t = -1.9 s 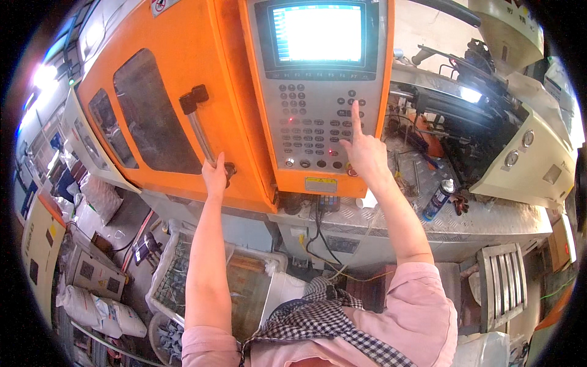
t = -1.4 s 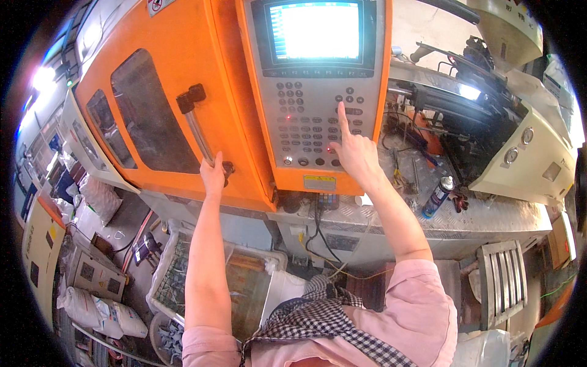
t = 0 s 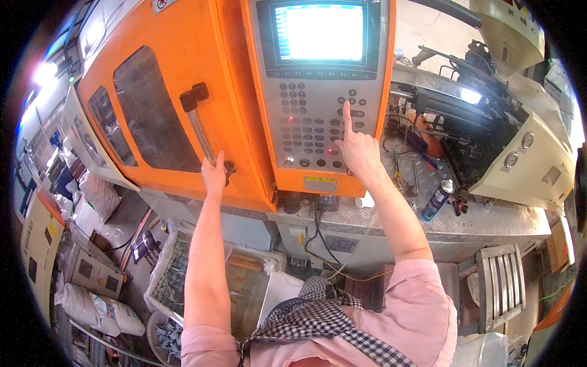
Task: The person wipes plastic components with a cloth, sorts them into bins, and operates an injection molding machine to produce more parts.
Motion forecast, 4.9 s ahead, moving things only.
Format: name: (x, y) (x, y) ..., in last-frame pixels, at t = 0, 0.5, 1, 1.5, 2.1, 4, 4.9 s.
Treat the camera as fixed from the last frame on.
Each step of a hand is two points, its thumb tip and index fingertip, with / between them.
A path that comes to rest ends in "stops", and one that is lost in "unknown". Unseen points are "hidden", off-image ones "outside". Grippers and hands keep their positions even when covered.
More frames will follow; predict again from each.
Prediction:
right hand: (339, 144)/(351, 104) (339, 144)/(350, 105) (340, 144)/(349, 104) (343, 141)/(356, 101) (344, 136)/(355, 95) (319, 149)/(321, 109) (302, 141)/(296, 105)

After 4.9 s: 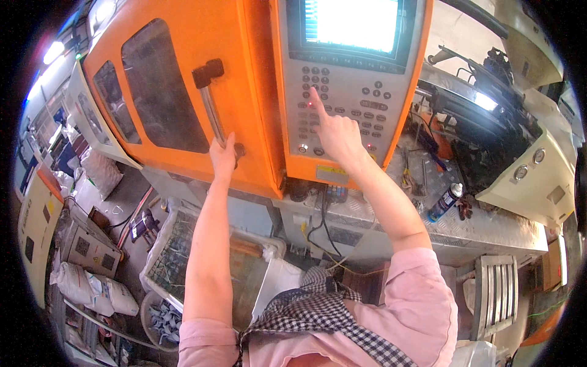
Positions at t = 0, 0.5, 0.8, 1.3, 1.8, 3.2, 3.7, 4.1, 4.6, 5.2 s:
right hand: (320, 130)/(318, 91) (324, 133)/(318, 97) (331, 139)/(329, 101) (330, 137)/(327, 100) (335, 140)/(346, 100) (351, 134)/(369, 95) (352, 135)/(369, 94) (351, 135)/(372, 94) (370, 140)/(392, 102) (368, 136)/(389, 99)

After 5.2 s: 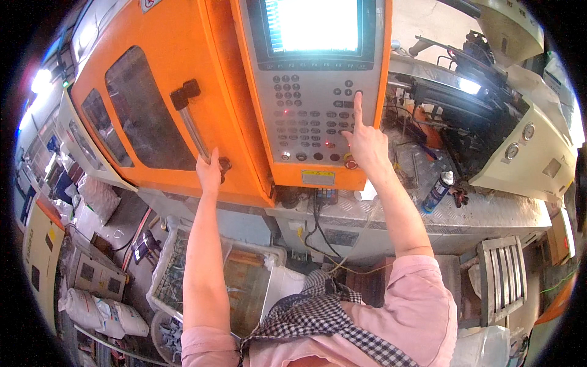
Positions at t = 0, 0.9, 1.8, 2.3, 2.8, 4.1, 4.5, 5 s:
left hand: (215, 148)/(214, 156) (217, 148)/(215, 156) (217, 148)/(215, 156) (218, 149)/(216, 157) (217, 148)/(217, 157) (227, 228)/(221, 219) (254, 366)/outside outside
right hand: (347, 135)/(363, 95) (323, 145)/(328, 104) (294, 126)/(290, 88) (297, 129)/(286, 95) (300, 139)/(293, 102) (209, 162)/(215, 156) (209, 159)/(215, 158) (209, 160)/(215, 152)

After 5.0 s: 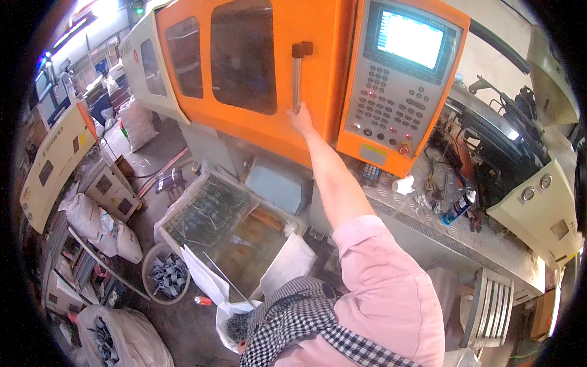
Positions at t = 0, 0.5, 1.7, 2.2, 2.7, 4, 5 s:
gray curved plastic part: hidden hidden (226, 239) (226, 239) (226, 239) (238, 242) (240, 237)
left hand: (246, 331)/(246, 333) (250, 333)/(251, 336) (258, 342)/(260, 344) (258, 342)/(258, 343) (258, 344)/(259, 345) (291, 325)/(293, 326) (283, 317)/(285, 318)
right hand: (288, 111)/(295, 107) (292, 114)/(297, 108) (293, 112)/(299, 106) (295, 111)/(300, 106) (297, 110)/(303, 104) (252, 258)/(254, 250) (245, 242)/(247, 243)

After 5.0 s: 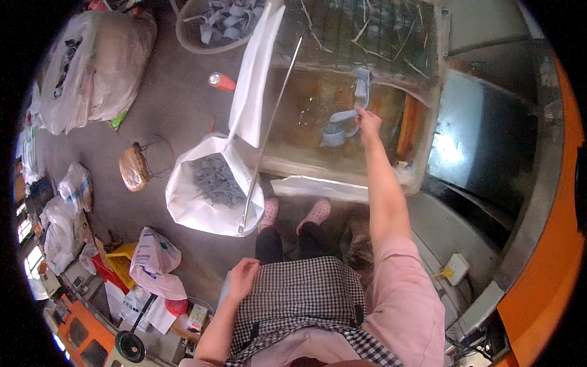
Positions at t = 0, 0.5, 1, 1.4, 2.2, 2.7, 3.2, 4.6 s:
gray curved plastic part: (361, 95) (361, 91) (354, 73) (392, 121) (394, 137) (399, 138) (408, 157) (400, 174)
gray curved plastic part: (337, 136) (337, 136) (337, 136) (337, 136) (327, 132) (343, 122) (383, 96) (383, 96)
long thin metal rod: (268, 135) (268, 135) (268, 135) (268, 135) (268, 135) (268, 135) (273, 102) (318, 125)
left hand: (256, 266)/(257, 265) (236, 268)/(237, 267) (281, 192)/(276, 183) (302, 167)/(294, 150) (299, 144)/(299, 144) (316, 136)/(310, 126) (253, 177)/(246, 171) (294, 171)/(288, 170)
right hand: (357, 108)/(357, 111) (356, 100)/(361, 103) (360, 94)/(365, 90) (385, 144)/(393, 144) (384, 161)/(387, 162) (388, 162)/(390, 163) (395, 181)/(396, 184) (392, 201)/(393, 199)

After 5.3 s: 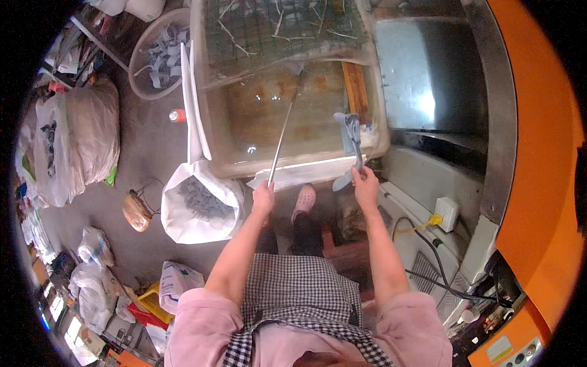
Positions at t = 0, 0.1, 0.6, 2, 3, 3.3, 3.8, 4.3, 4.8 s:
gray curved plastic part: (352, 143) (350, 141) (342, 142) (350, 168) (380, 235) (394, 213) (378, 219) (348, 184) (163, 244)
long thin metal rod: (284, 128) (275, 135) (262, 100) (218, 109) (252, 304) stops
left hand: (271, 183)/(267, 184) (270, 173)/(267, 174) (261, 127)/(259, 133) (237, 184)/(225, 172) unknown
right hand: (353, 169)/(355, 170) (351, 167)/(353, 167) (343, 167)/(346, 166) (344, 200)/(347, 197) (404, 227)/(387, 230) (387, 231)/(371, 233) (378, 220)/(368, 224) (337, 220)/(333, 222) (204, 271)/(198, 266)

